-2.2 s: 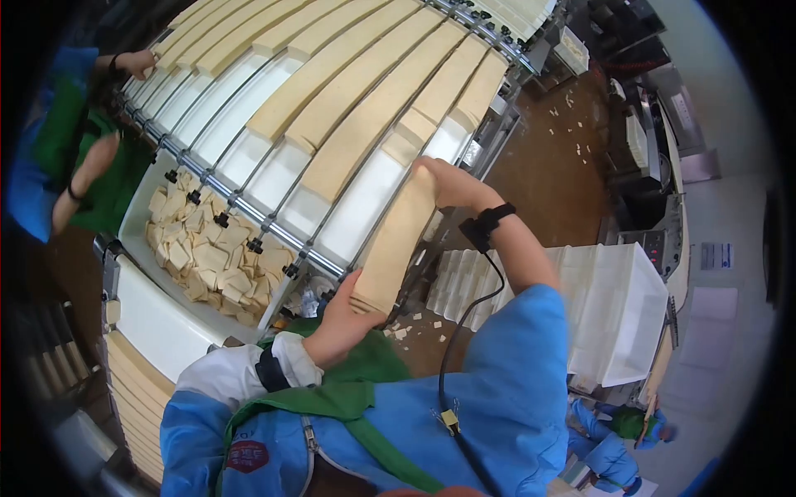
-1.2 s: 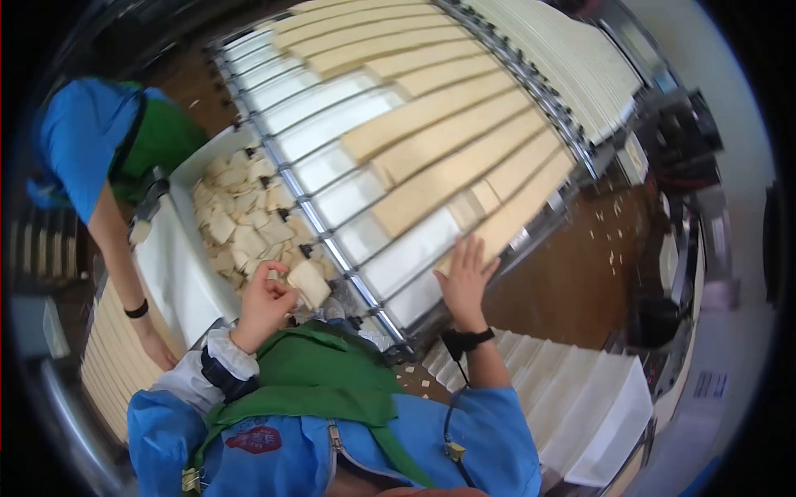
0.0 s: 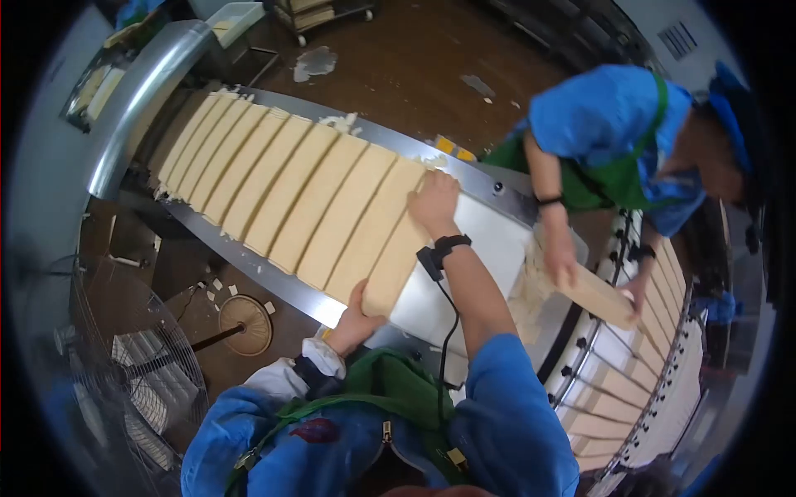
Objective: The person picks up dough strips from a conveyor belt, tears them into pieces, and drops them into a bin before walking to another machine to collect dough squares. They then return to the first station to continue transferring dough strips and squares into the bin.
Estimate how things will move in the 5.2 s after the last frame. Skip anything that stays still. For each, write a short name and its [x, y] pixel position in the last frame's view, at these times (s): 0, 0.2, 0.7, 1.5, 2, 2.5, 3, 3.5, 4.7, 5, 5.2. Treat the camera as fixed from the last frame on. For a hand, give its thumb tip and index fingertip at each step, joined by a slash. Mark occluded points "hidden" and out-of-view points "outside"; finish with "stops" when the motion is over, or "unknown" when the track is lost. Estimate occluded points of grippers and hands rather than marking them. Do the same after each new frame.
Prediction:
long stacked dough strip: [400, 250] [404, 250] [465, 300] [544, 446] [547, 438] [563, 441] [555, 441] [572, 448] stops
long stacked dough strip: [341, 216] [341, 216] [341, 216] [341, 216] [341, 216] [341, 216] [341, 216] [382, 233] [457, 290] [480, 306] [566, 334]
left hand: [384, 315]/[364, 277] [394, 319]/[372, 284] [407, 325]/[412, 284] [539, 465]/[549, 444] [545, 451]/[552, 438] [540, 438]/[554, 428] [514, 378]/[514, 358] [374, 312]/[348, 285] [405, 320]/[406, 278] [442, 318]/[447, 288] [535, 339]/[549, 313]
right hand: [416, 192]/[430, 175] [419, 189]/[434, 176] [496, 317]/[519, 275] [561, 455]/[576, 440] [583, 435]/[583, 445] [551, 448]/[569, 437] [544, 438]/[573, 433] [471, 313]/[484, 283] [493, 291]/[518, 264] [537, 325]/[542, 303] [597, 355]/[610, 338]

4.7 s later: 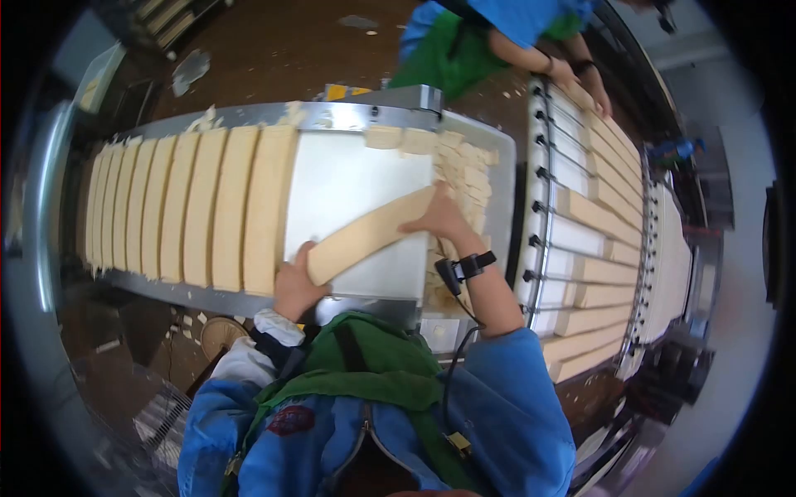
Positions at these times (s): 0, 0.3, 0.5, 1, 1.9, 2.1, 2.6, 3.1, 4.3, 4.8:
long stacked dough strip: [369, 234] [381, 237] [478, 229] [547, 220] [592, 252] stops
long stacked dough strip: [234, 206] [234, 206] [234, 206] [234, 206] [234, 206] [234, 206] [269, 219] [280, 218] [427, 256] [548, 277]
left hand: [326, 285]/[309, 244] [362, 269]/[355, 237] [472, 257]/[476, 223] [577, 246]/[574, 225] [555, 256]/[552, 258] [434, 272]/[425, 268] [280, 290]/[249, 273] [282, 289]/[257, 265] [383, 275]/[370, 252] [521, 295]/[530, 261]
right hand: [402, 222]/[423, 183] [470, 240]/[466, 215] [555, 251]/[563, 228] [593, 251]/[612, 238] [553, 317]/[562, 303] [500, 307]/[504, 290] [259, 169]/[271, 134] [271, 160]/[288, 129] [476, 260]/[483, 240] [570, 288]/[581, 272]

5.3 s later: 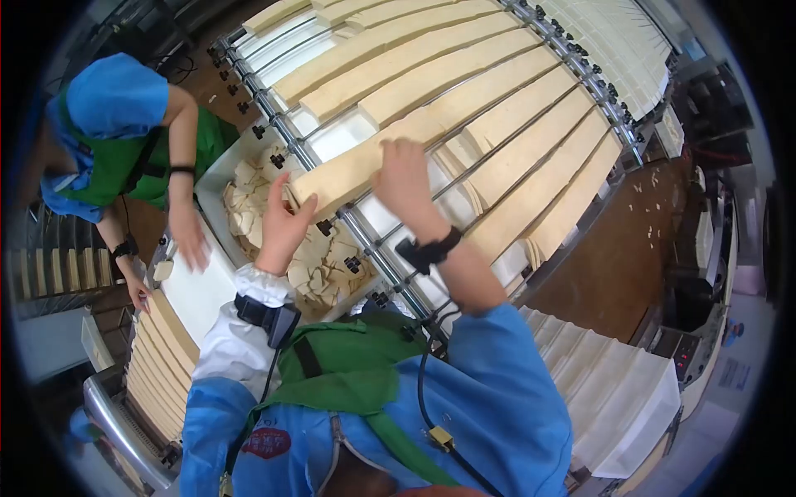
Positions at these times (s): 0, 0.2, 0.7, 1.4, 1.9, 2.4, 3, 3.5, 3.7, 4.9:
long stacked dough strip: [357, 166] [357, 165] [403, 139] stops
long stacked dough strip: [175, 357] [175, 357] [175, 357] [175, 357] [175, 357] [195, 331] [200, 337] [205, 331] [212, 317] [379, 205]
small dough offcut: hidden [286, 200] [284, 216] hidden hidden hidden hidden hidden hidden hidden
short stack of dough squares: hidden hidden [312, 187] [448, 209] hidden hidden hidden hidden hidden hidden
left hand: [314, 199]/[292, 177] [299, 203]/[282, 188] [284, 226]/[268, 200] [267, 301]/[244, 278] [238, 333]/[219, 320] [225, 384]/[210, 387] [214, 386]/[204, 379] [215, 377]/[205, 370] [214, 374]/[197, 362] [330, 246]/[315, 225]
right hand: [381, 167]/[387, 144] [341, 200]/[353, 186] [306, 211]/[333, 158] [425, 237]/[465, 192] [410, 217]/[442, 173] [164, 341]/[150, 326] [158, 326]/[146, 308] [159, 315]/[155, 294] [178, 298]/[179, 270] [419, 140]/[446, 151]

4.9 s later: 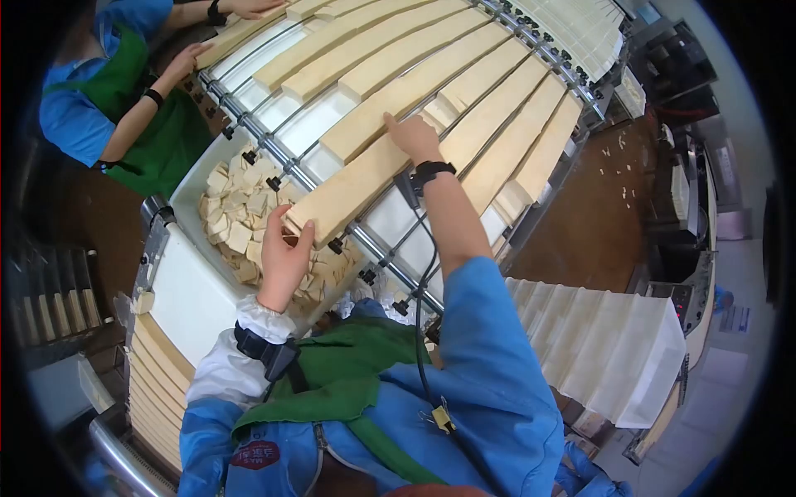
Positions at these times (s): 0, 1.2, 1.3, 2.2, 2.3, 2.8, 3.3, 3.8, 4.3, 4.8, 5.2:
long stacked dough strip: [352, 186] [381, 157] [388, 149] hidden hidden hidden hidden hidden hidden hidden hidden
long stacked dough strip: [158, 396] [158, 396] [158, 396] [158, 396] [158, 396] [177, 379] [173, 376] [190, 355] [309, 294] [469, 281] [484, 265]
left hand: [309, 224]/[292, 207] [334, 202]/[326, 173] [335, 204]/[326, 175] [226, 390]/[221, 386] [228, 404]/[221, 403] [215, 401]/[203, 401] [210, 395]/[202, 394] [213, 386]/[190, 375] [284, 349]/[262, 309] [442, 347]/[433, 313] [447, 324]/[444, 292]
right hand: [382, 118]/[410, 126] [357, 166]/[375, 130] [344, 193]/[351, 154] [263, 224]/[234, 201] [191, 319]/[166, 315] [150, 353]/[134, 335] [147, 346]/[134, 328] [200, 326]/[177, 304] [382, 261]/[368, 227] [495, 226]/[494, 199] [496, 192]/[520, 190]

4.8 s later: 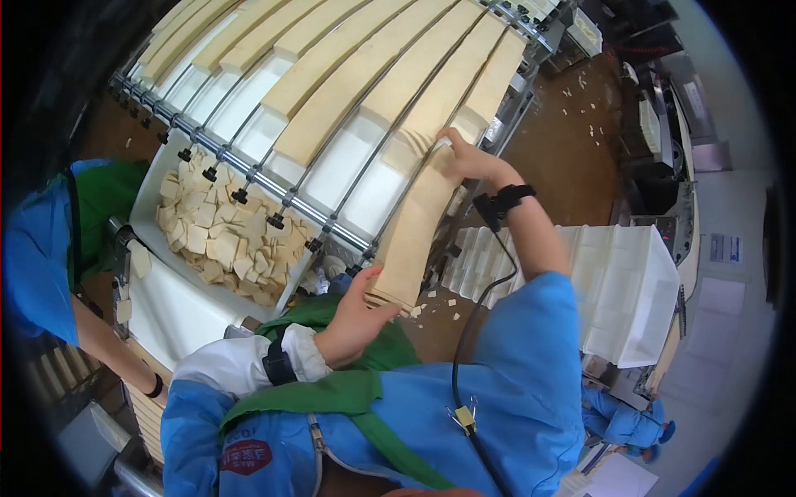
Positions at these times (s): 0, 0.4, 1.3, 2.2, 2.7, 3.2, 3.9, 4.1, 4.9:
long stacked dough strip: [415, 230] [428, 211] [435, 167] hidden hidden hidden hidden hidden hidden
long stacked dough strip: [171, 400] [171, 400] [171, 400] [176, 379] [170, 370] [177, 343] [217, 115] [220, 96] [238, 74]
small dough offcut: hidden [395, 279] [250, 246] hidden hidden hidden hidden hidden hidden
small dough offcut: hidden hidden hidden hidden hidden hidden hidden [190, 137] [191, 209]
left hand: [398, 305]/[385, 270] [401, 280]/[393, 246] [274, 277]/[261, 251] [206, 408]/[200, 410] [201, 399]/[192, 401] [200, 378]/[182, 376] [183, 154]/[159, 140] [197, 132]/[179, 130] [187, 219]/[174, 203]
right hand: [440, 169]/[436, 142] [436, 134]/[463, 129] [402, 241]/[386, 196] [145, 378]/[128, 366] [138, 360]/[126, 340] [159, 314]/[152, 312] [265, 69]/[268, 43] [215, 113]/[226, 100] [216, 159]/[215, 128]

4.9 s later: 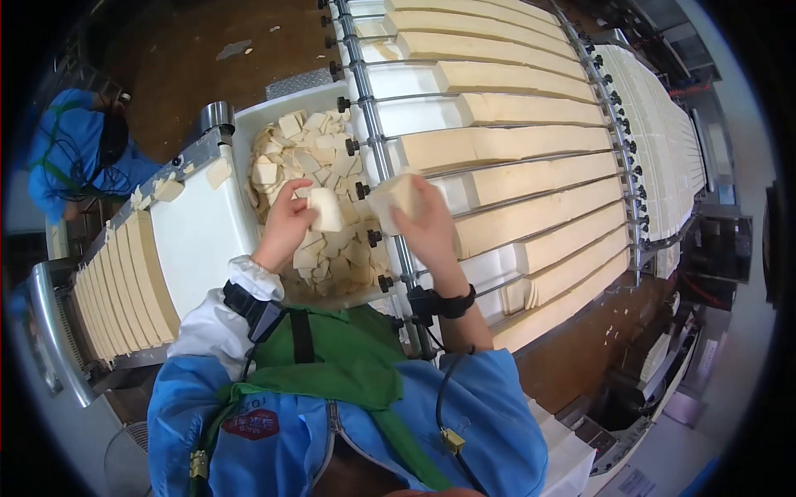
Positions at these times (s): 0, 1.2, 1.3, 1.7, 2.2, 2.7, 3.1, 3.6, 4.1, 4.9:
long stacked dough strip: [154, 276] [154, 276] [154, 276] [154, 276] [154, 276] [154, 276] [154, 276] [154, 276] [201, 258] [206, 259]
left hand: [314, 214]/[311, 184] [205, 311]/[190, 301] [195, 319]/[180, 313] [185, 328]/[169, 333] [191, 329]/[167, 319] [188, 325]/[165, 314] [192, 326]/[169, 314] [190, 332]/[169, 317] [195, 333]/[180, 314] [198, 322]/[184, 306]
right hand: [396, 209]/[415, 179] [393, 189]/[419, 155] [329, 204]/[336, 168] [254, 234]/[246, 210] [340, 266]/[337, 237] [373, 261]/[372, 230] [384, 272]/[388, 240] [207, 261]/[186, 239] [152, 243]/[150, 215] [151, 229]/[153, 200]

